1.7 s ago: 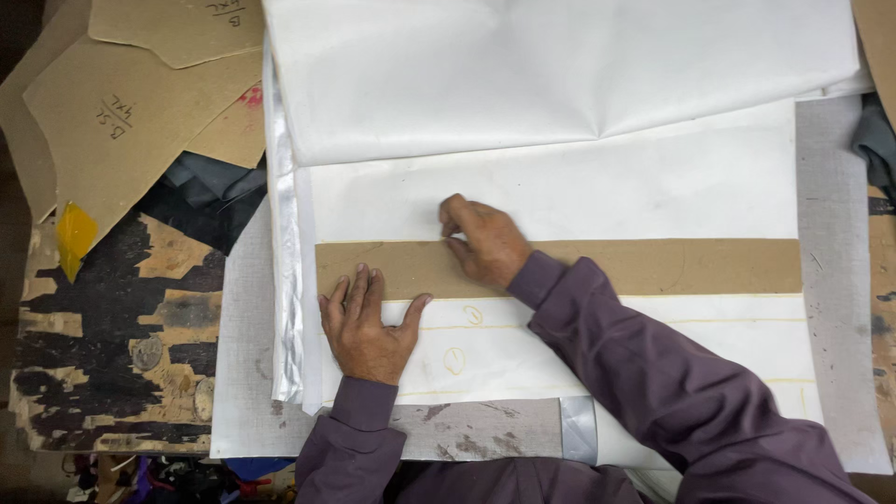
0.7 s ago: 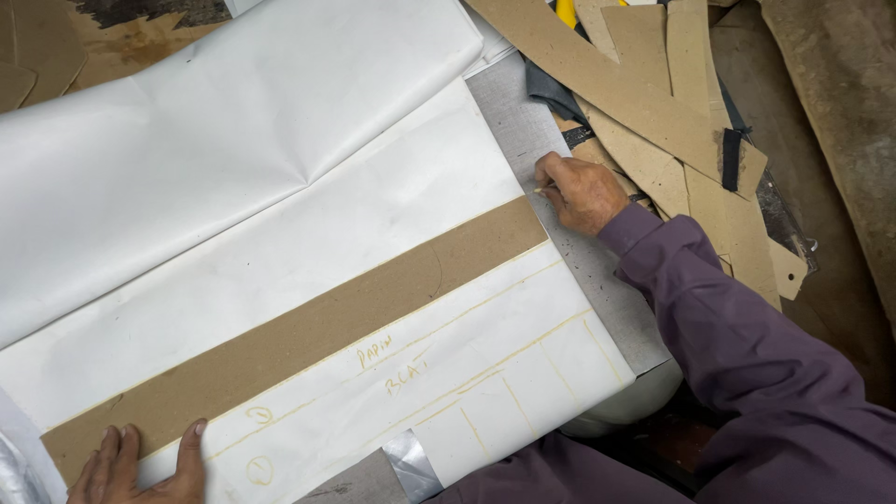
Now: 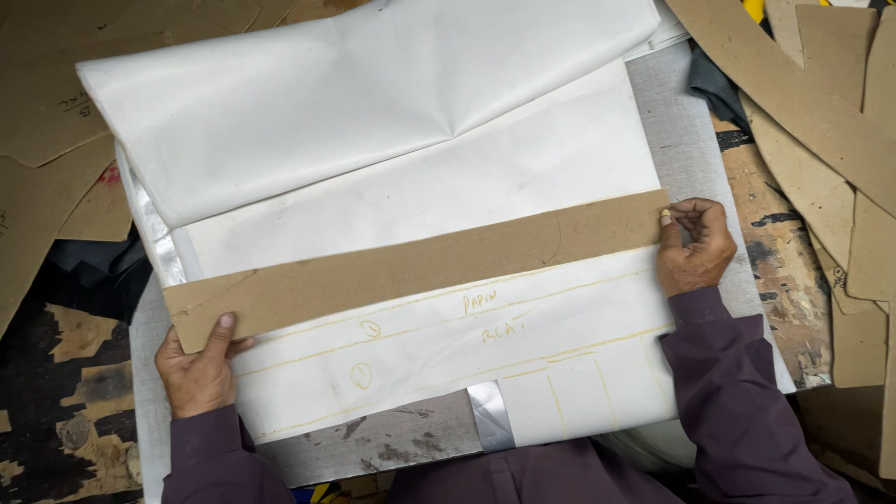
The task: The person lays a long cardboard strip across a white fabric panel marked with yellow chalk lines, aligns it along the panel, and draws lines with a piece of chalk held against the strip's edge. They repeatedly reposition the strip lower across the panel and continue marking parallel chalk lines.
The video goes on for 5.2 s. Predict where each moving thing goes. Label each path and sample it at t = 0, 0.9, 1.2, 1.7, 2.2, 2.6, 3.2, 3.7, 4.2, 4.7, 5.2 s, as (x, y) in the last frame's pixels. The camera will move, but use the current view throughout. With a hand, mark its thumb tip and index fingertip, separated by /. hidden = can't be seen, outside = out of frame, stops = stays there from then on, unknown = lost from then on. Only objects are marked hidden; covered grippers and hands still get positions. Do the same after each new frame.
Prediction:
long brown cardboard strip: (427, 263) (412, 170) (413, 168) (412, 170) (410, 172) (410, 171) (364, 183) (383, 175) (407, 193) (426, 189) (422, 191)
small yellow chalk piece: (666, 217) (366, 297) (367, 291) (367, 304) (377, 301) (441, 290) hidden hidden hidden hidden hidden
left hand: (227, 315)/(215, 302) (238, 276)/(194, 264) (241, 275)/(199, 262) (241, 275)/(203, 264) (241, 273)/(206, 264) (239, 275)/(202, 264) (215, 281)/(180, 263) (215, 284)/(190, 266) (212, 286)/(175, 262) (230, 263)/(195, 240) (237, 268)/(206, 248)
right hand: (667, 215)/(680, 205) (374, 297)/(366, 296) (379, 290)/(368, 290) (376, 300)/(368, 303) (389, 298)/(379, 300) (444, 293)/(438, 281) (661, 108)/(651, 121) (597, 112)/(606, 98) (630, 131)/(632, 129) (625, 138)/(640, 119) (634, 158)/(632, 148)

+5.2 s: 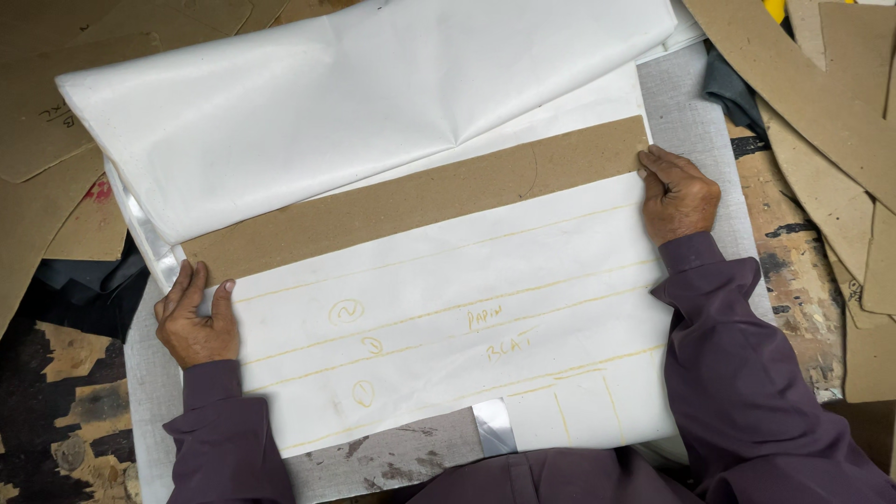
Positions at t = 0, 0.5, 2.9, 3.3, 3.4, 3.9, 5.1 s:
long brown cardboard strip: (424, 197) (430, 198) (457, 194) (453, 195) (438, 199) (417, 202) (448, 193)
left hand: (235, 277)/(203, 258) (216, 281)/(213, 256) (233, 288)/(202, 249) (244, 284)/(237, 260) (250, 285)/(239, 265) (274, 281)/(254, 262) (289, 272)/(266, 250)

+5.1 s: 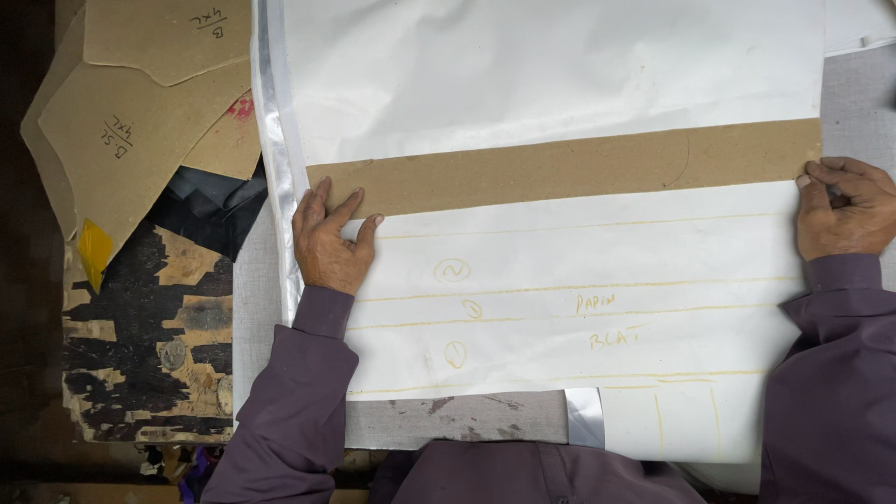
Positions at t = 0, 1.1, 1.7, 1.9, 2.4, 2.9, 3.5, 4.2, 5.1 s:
long brown cardboard strip: (560, 168) (590, 170) (582, 170) (577, 170) (588, 169) (559, 170) (519, 177) (548, 171) (548, 173)
small yellow chalk piece: hidden (438, 212) (382, 219) (339, 223) (339, 222) (539, 202) (796, 181) (722, 213) (599, 205)
left hand: (379, 222)/(361, 195) (356, 211)/(391, 174) (349, 205)/(398, 168) (369, 186)/(398, 159) (355, 193)/(391, 165) (335, 192)/(373, 165) (313, 203)/(347, 172) (371, 230)/(356, 165) (376, 226)/(359, 164)
right hand: (801, 169)/(805, 160) (446, 207)/(432, 205) (394, 221)/(384, 215) (348, 226)/(343, 209) (342, 227)/(331, 204) (544, 207)/(555, 189) (789, 190)/(819, 163) (728, 218)/(723, 203) (595, 209)/(597, 206)

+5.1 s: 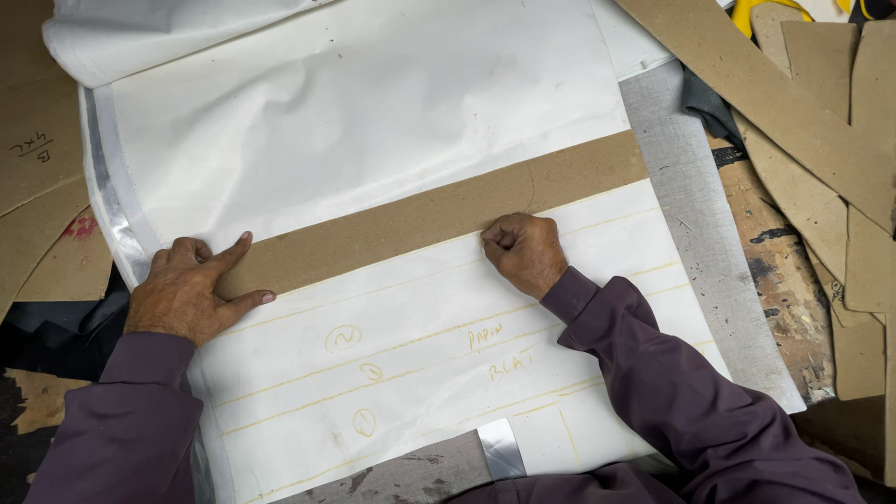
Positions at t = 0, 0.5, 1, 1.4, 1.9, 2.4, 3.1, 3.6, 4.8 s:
small yellow chalk piece: (484, 237) (491, 238) (495, 239) (506, 231) (509, 240) (517, 274) (478, 289) (481, 301) (504, 279)
right hand: (481, 241)/(483, 239) (488, 241)/(491, 241) (494, 238)/(497, 238) (502, 240)/(506, 242) (509, 238)/(515, 242) (515, 280)/(520, 283) (482, 301)/(486, 300) (487, 300)/(494, 301) (508, 286)/(513, 288)

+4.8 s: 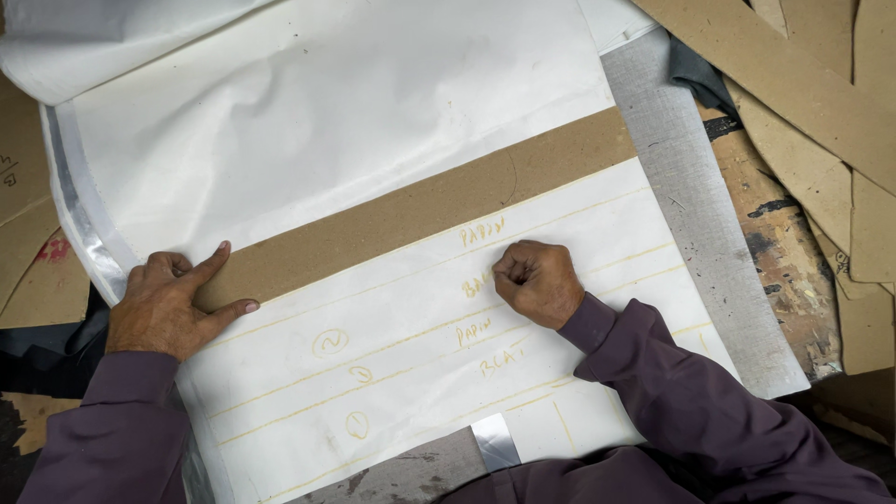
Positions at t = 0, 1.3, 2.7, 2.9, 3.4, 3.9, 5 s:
long brown cardboard strip: (423, 209) (436, 204) (397, 163) (397, 163) (397, 163) (397, 163) (434, 293)
white fabric panel with yellow lines: (406, 176) (406, 176) (396, 214) (400, 214) (407, 253) (412, 290) (424, 275)
small yellow chalk piece: (496, 270) (399, 268) hidden hidden hidden hidden hidden
left hand: (261, 311)/(226, 255) (275, 308)/(242, 248) (218, 409)/(165, 413) (226, 409)/(199, 421) (207, 456)/(202, 452) (236, 429)/(204, 423) (206, 374)/(178, 357)
right hand: (500, 277)/(506, 278) (400, 274)/(400, 269) (689, 296)/(711, 295) (694, 283)/(700, 289) (723, 320)/(718, 332) (714, 380)/(730, 389) (641, 261)/(658, 233)

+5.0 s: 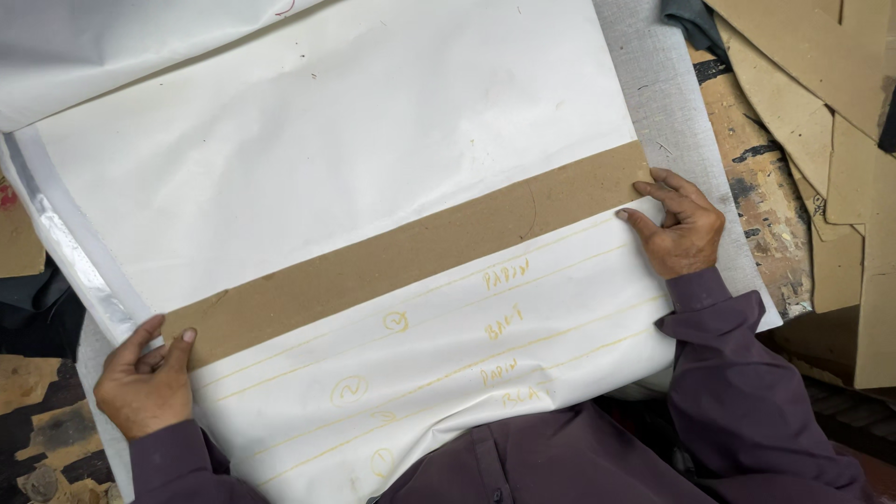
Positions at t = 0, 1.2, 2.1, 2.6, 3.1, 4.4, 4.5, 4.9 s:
long brown cardboard strip: (420, 249) (450, 242) (455, 236) (470, 230) (475, 226) (477, 232) (460, 239) (454, 237)
small yellow chalk piece: hidden hidden hidden hidden hidden (206, 302) (215, 302) (373, 243)
left hand: (189, 334)/(158, 318) (220, 371)/(198, 340) (241, 366)/(209, 341) (244, 359)/(221, 335) (248, 359)/(240, 329) (317, 339)/(309, 321) (312, 341)/(307, 320) (296, 345)/(290, 318)
right hand: (626, 214)/(643, 184) (657, 196)/(658, 192) (662, 194)/(658, 182) unknown

